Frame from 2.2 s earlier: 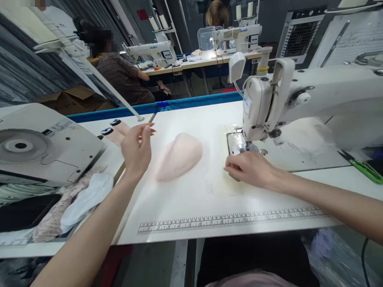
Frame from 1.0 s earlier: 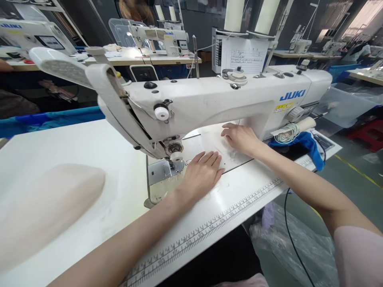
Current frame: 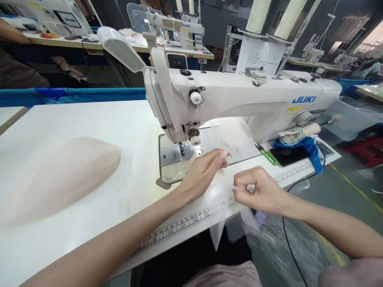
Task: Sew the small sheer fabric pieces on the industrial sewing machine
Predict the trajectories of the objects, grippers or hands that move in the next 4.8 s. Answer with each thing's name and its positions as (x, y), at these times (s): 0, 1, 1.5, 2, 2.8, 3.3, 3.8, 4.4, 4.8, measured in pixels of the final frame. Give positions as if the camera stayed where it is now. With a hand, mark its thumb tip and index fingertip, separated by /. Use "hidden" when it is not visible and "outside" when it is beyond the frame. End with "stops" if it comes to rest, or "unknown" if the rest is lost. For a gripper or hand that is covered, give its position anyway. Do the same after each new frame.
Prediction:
small sheer pale pink fabric piece: (223, 199) (177, 191) (180, 184) (177, 184) (177, 187) (177, 187) (175, 185) (181, 184) (182, 187)
left hand: (222, 157)/(231, 157) (174, 172)/(168, 182) (176, 171)/(176, 168) (174, 170)/(171, 171) (175, 172)/(171, 176) (175, 173)/(172, 178) (172, 174)/(172, 174) (177, 179)/(179, 178) (177, 184)/(180, 184)
right hand: (239, 193)/(254, 195) (178, 174)/(179, 174) (184, 167)/(181, 172) (180, 171)/(175, 167) (183, 174)/(178, 170) (185, 175)/(177, 173) (185, 175)/(180, 179) (185, 184)/(187, 185) (185, 191)/(185, 191)

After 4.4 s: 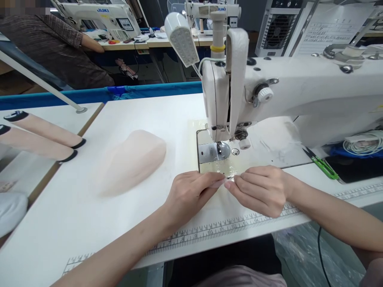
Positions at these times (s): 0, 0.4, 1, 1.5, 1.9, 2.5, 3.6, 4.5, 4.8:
small sheer pale pink fabric piece: (226, 188) (226, 191) (227, 182) (230, 179) (228, 174) (229, 172) (223, 171) stops
left hand: (222, 181)/(223, 179) (221, 186)/(224, 186) (219, 174)/(216, 173) (222, 181)/(228, 172) (222, 176)/(227, 166) (223, 180)/(228, 170) (221, 173)/(223, 164) (222, 170)/(224, 160) (222, 169)/(225, 160)
right hand: (230, 188)/(231, 188) (229, 195)/(229, 194) (225, 164)/(223, 169) (226, 158)/(225, 160) (240, 148)/(231, 147) (229, 152)/(231, 150) (227, 164)/(222, 158) (229, 159)/(226, 154) (229, 159)/(226, 154)

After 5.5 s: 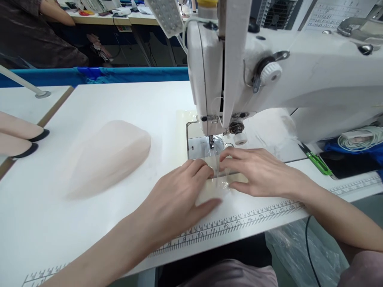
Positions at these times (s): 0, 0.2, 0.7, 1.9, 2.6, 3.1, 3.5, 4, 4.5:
small sheer pale pink fabric piece: (218, 170) (216, 167) (214, 157) (213, 164) (213, 157) (213, 160) (213, 155) (212, 154) (211, 152)
left hand: (214, 191)/(213, 177) (196, 184)/(206, 184) (217, 168)/(213, 165) (209, 181)/(220, 170) (206, 163)/(215, 153) (207, 176)/(218, 164) (208, 167)/(217, 156) (208, 164)/(216, 156) (207, 160)/(216, 153)
right hand: (229, 178)/(221, 173) (227, 169)/(229, 176) (228, 152)/(223, 155) (229, 165)/(227, 173) (223, 153)/(220, 155) (224, 158)/(225, 166) (226, 152)/(222, 159) (226, 152)/(221, 157) (227, 147)/(221, 152)

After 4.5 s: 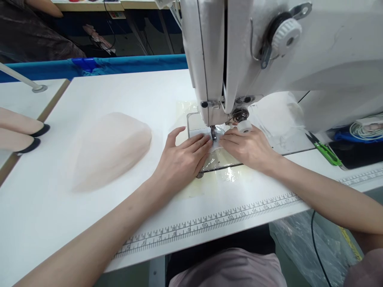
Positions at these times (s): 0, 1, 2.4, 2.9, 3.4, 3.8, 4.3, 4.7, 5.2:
left hand: (209, 152)/(219, 144) (202, 150)/(207, 146) (222, 169)/(218, 146) (209, 166)/(214, 161) (210, 170)/(221, 158) (211, 169)/(219, 158) (210, 161)/(220, 151) (209, 162)/(221, 153) (213, 166)/(217, 152)
right hand: (230, 138)/(224, 143) (232, 147)/(223, 156) (223, 145)/(220, 135) (219, 184)/(224, 160) (226, 159)/(226, 166) (226, 157)/(226, 165) (226, 151)/(224, 157) (226, 151)/(221, 155) (225, 150)/(221, 151)

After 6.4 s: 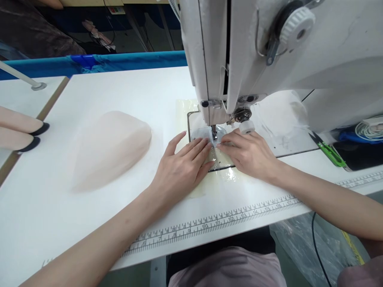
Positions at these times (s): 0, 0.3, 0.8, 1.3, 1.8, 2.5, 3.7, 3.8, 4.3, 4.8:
small sheer pale pink fabric piece: (211, 139) (211, 138) (210, 135) (215, 150) (209, 168) (204, 160) (199, 168) stops
left hand: (212, 161)/(214, 146) (213, 160)/(214, 145) (211, 152)/(213, 136) (212, 174)/(231, 166) (199, 158)/(199, 161) (188, 155)/(203, 146) (209, 161)/(209, 162) (207, 160)/(207, 163) stops
right hand: (229, 145)/(220, 147) (229, 144)/(219, 146) (227, 143)/(217, 143) (233, 144)/(220, 146) (215, 172)/(218, 166) (219, 166)/(215, 149) (219, 161)/(214, 162) (219, 161)/(215, 163) (220, 159)/(214, 161) (222, 158)/(215, 161)

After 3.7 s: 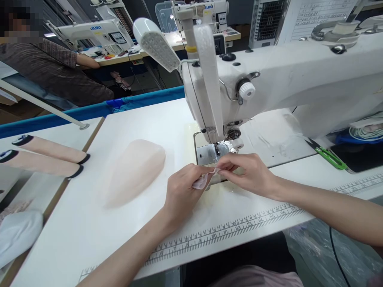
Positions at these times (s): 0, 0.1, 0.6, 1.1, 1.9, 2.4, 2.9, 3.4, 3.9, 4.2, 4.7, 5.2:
small sheer pale pink fabric piece: (205, 180) (204, 181) (204, 180) (204, 182) (207, 184) (205, 185) (206, 185) (208, 188) (211, 190) (215, 173) (219, 169) (221, 167)
left hand: (212, 173)/(213, 174) (211, 173)/(211, 175) (211, 172)/(211, 175) (211, 173)/(211, 177) (211, 175)/(216, 175) (211, 174)/(212, 179) (212, 175)/(212, 178) (216, 179)/(215, 174) (219, 185)/(221, 189) (217, 176)/(211, 159) (223, 181)/(224, 169) (219, 174)/(225, 161)
right hand: (221, 173)/(217, 173) (221, 173)/(217, 174) (222, 171)/(217, 173) (223, 170)/(217, 173) (223, 170)/(219, 174) (222, 172)/(217, 173) (222, 175)/(214, 174) (225, 181)/(221, 186) (227, 184)/(226, 185) (224, 165)/(223, 169) (226, 159)/(224, 162) (233, 161)/(227, 161)

